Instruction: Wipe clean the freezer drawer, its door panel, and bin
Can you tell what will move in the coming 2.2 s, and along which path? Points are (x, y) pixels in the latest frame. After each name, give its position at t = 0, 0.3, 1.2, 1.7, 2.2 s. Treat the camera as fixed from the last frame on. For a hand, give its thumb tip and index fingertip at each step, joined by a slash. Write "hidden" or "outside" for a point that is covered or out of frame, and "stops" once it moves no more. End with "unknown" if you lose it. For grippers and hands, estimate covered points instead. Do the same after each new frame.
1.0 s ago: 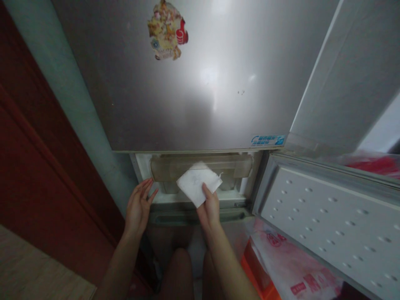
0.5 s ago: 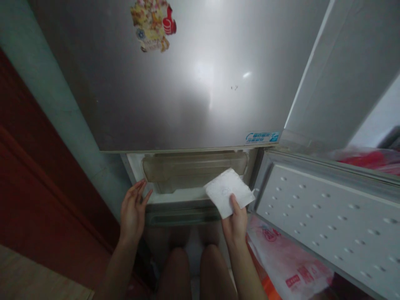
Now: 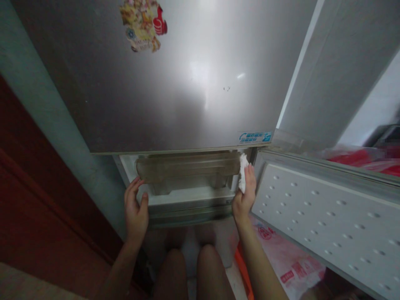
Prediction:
white folded cleaning cloth: (244, 171) (233, 167) (231, 165) (228, 164) (225, 163)
left hand: (146, 192)/(144, 181) (161, 190)/(152, 172) (165, 186)/(153, 169) (166, 181)/(155, 164) (167, 175)/(157, 161)
right hand: (242, 185)/(244, 168) (232, 180)/(230, 164) (230, 176)/(229, 162) (227, 176)/(225, 160) (226, 175)/(222, 158)

